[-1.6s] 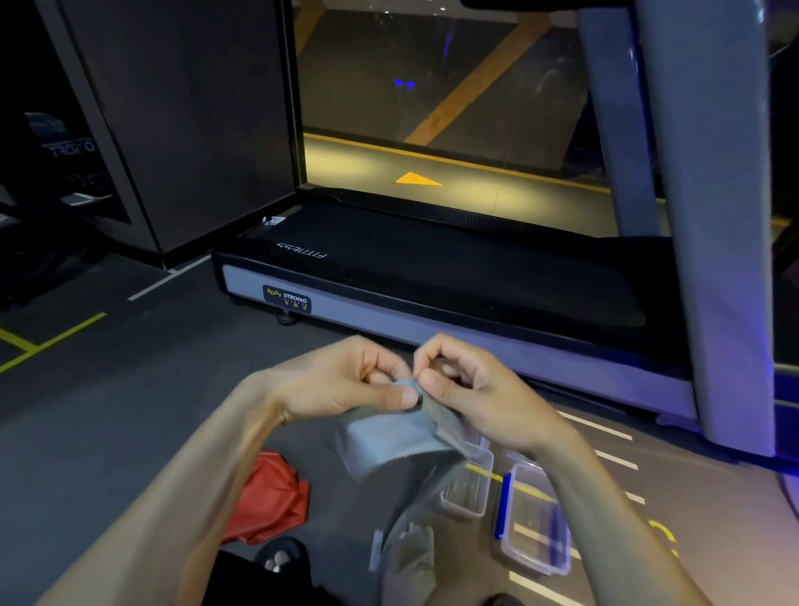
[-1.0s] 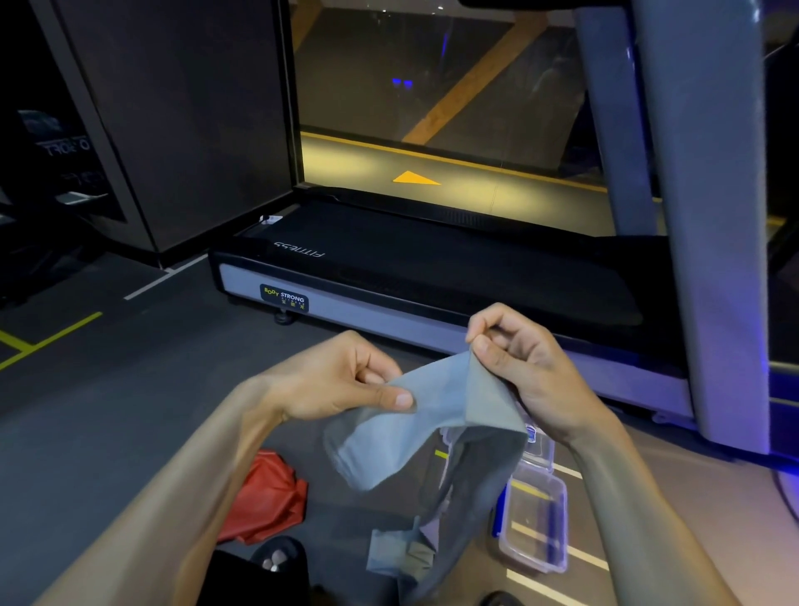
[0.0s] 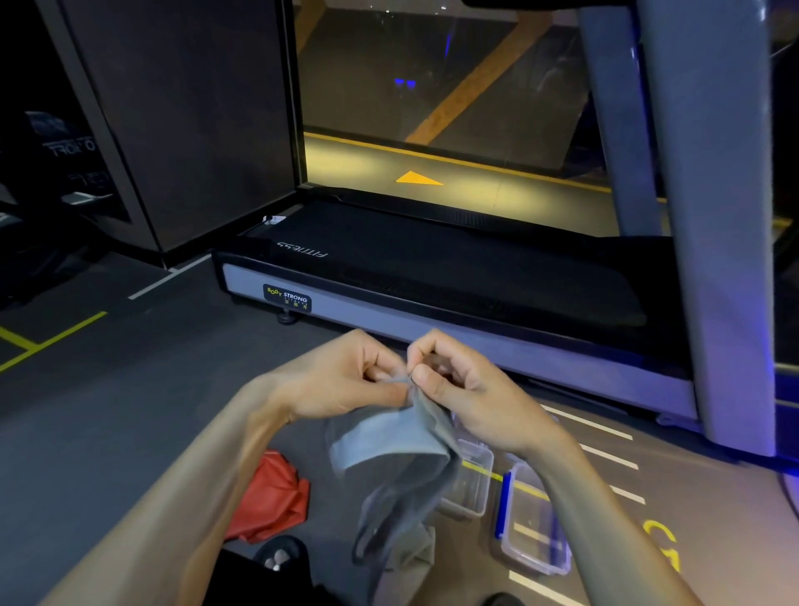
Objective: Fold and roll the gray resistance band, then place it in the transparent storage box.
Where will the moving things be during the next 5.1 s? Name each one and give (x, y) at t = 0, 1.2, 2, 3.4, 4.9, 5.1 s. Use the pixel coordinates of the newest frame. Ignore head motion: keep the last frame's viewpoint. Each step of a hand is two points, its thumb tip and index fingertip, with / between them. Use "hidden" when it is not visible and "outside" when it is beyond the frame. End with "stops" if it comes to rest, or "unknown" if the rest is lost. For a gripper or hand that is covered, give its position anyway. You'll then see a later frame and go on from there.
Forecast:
gray resistance band: (412, 450) (448, 445) (454, 442) (480, 441) (493, 425) (458, 432)
left hand: (413, 396)/(380, 406) (410, 400)/(411, 397) (403, 390)/(421, 369) (389, 364)/(399, 377) (388, 322)/(376, 305) (406, 333)/(397, 316)
right hand: (411, 369)/(412, 377) (432, 368)/(434, 370) (437, 355)/(438, 357) (476, 324)/(477, 328) (487, 341)/(485, 349) (474, 355)/(475, 360)

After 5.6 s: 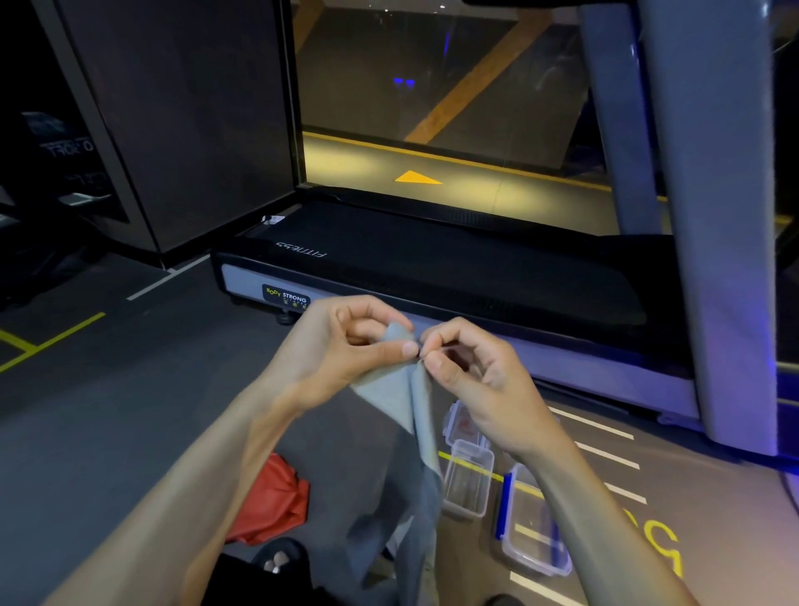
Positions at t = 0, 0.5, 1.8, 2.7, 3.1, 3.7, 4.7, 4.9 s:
gray resistance band: (418, 450) (420, 452) (400, 464) (408, 462) (404, 461) (410, 448) (447, 332) (432, 218)
left hand: (416, 352)/(410, 335) (407, 355)/(404, 346) (405, 349)/(405, 354) (408, 351)/(415, 358) (409, 351)/(416, 359) (413, 350)/(416, 330) outside/(333, 3) unknown
right hand: (424, 357)/(423, 358) (431, 354)/(431, 354) (433, 364)/(430, 369) (423, 349)/(432, 321) (420, 351)/(425, 325) (441, 328)/(442, 333) outside unknown

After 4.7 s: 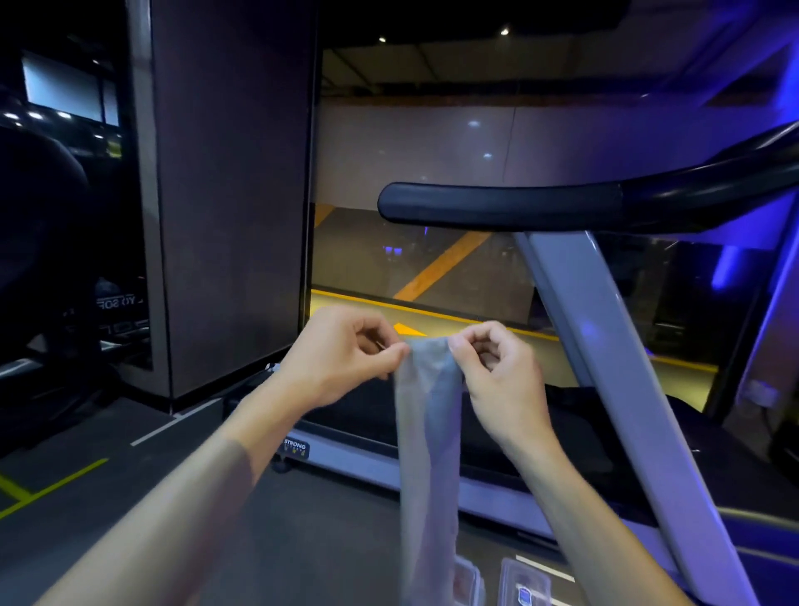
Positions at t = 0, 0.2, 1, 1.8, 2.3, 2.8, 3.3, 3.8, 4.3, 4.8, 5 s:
gray resistance band: (429, 462) (424, 425) (455, 314) (489, 280) (471, 296) (446, 283) (438, 278) (430, 296) (428, 297) (417, 310) (419, 317)
left hand: (402, 352)/(395, 360) (416, 272)/(405, 280) (465, 91)/(464, 45) (502, 43)/outside (480, 156)/(465, 141) (451, 169)/(436, 164) (436, 234)/(427, 245) (424, 264)/(424, 258) (425, 278)/(407, 278) (415, 284)/(395, 279) (418, 286)/(399, 283)
right hand: (455, 337)/(456, 348) (472, 270)/(472, 283) (512, 108)/(504, 110) (552, 50)/(546, 59) (509, 124)/(506, 126) (484, 98)/(482, 101) (472, 101)/(474, 102) (470, 119)/(469, 116) (469, 117)/(466, 114) (497, 134)/(487, 135) (515, 149)/(508, 149)

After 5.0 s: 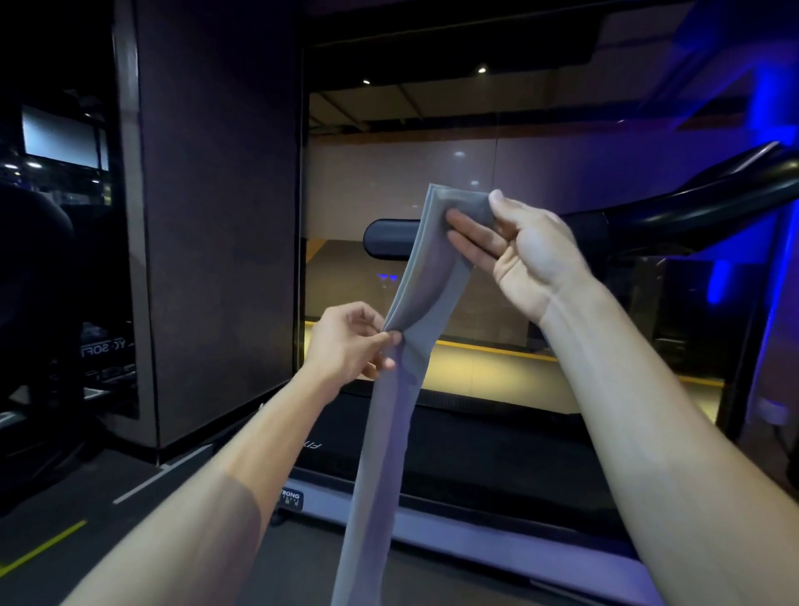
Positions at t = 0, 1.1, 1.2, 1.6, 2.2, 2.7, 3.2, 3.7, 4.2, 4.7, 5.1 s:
gray resistance band: (399, 375) (415, 483) (410, 482) (406, 487) (437, 473) (455, 422) (431, 412) (427, 413) (431, 410) (428, 408) (431, 396)
left hand: (399, 338)/(378, 336) (397, 362)/(391, 349) (398, 364)/(391, 350) (405, 370)/(400, 357) (422, 367)/(419, 326) (416, 382)/(415, 384) (416, 397)/(413, 406) (405, 413)/(413, 417) (406, 410)/(408, 406) (406, 405)/(392, 421) (411, 414)/(395, 419)
right hand: (488, 197)/(481, 196) (447, 410)/(447, 420) (442, 400)/(442, 411) (442, 394)/(440, 407) (460, 324)/(455, 335) (468, 257)/(469, 266) (458, 247)/(464, 256) (453, 247)/(456, 259) (450, 243)/(456, 253) (458, 241)/(463, 249) (458, 224)/(462, 232)

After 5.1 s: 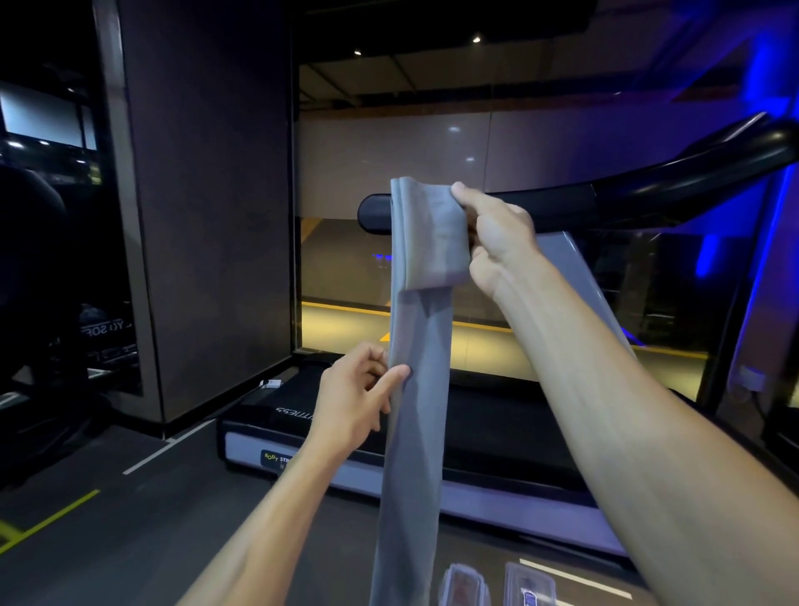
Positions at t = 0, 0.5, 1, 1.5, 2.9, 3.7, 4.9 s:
gray resistance band: (422, 350) (422, 362) (420, 366) (418, 359) (430, 493) (429, 491) (432, 402)
left hand: (404, 367)/(389, 372) (412, 401)/(390, 410) (401, 406)/(387, 411) (399, 404)/(392, 404) (419, 400)/(416, 372) (424, 392)/(423, 363) (406, 417)/(410, 412)
right hand: (445, 190)/(450, 198) (441, 198)/(447, 206) (451, 208)/(455, 218) (457, 197)/(455, 206) (469, 401)/(464, 409) (464, 387)/(461, 392) (464, 277)/(466, 281)

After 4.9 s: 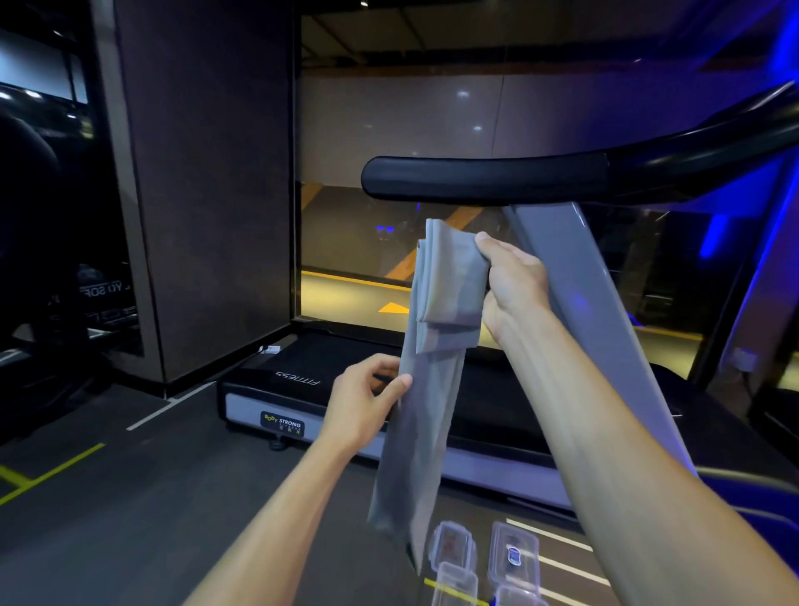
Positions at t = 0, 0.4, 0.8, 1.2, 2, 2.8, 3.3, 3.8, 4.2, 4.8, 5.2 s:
gray resistance band: (433, 362) (429, 366) (446, 357) (443, 353) (432, 353) (415, 348) (425, 350) stops
left hand: (407, 377)/(411, 372) (422, 391)/(416, 408) (435, 383)/(423, 416) (419, 373)/(402, 361) (402, 380)/(412, 387) (428, 358)/(435, 352) (438, 372)/(444, 356) (415, 373)/(420, 365) (415, 378)/(424, 366) (397, 385)/(399, 378) (391, 369)/(403, 365)
right hand: (472, 238)/(473, 241) (460, 234)/(461, 238) (464, 225)/(467, 232) (469, 221)/(471, 228) (468, 216)/(467, 224) (443, 210)/(443, 218) (457, 214)/(456, 222) (468, 215)/(467, 223) (467, 213)/(466, 223) (472, 217)/(471, 227) (466, 210)/(466, 220)

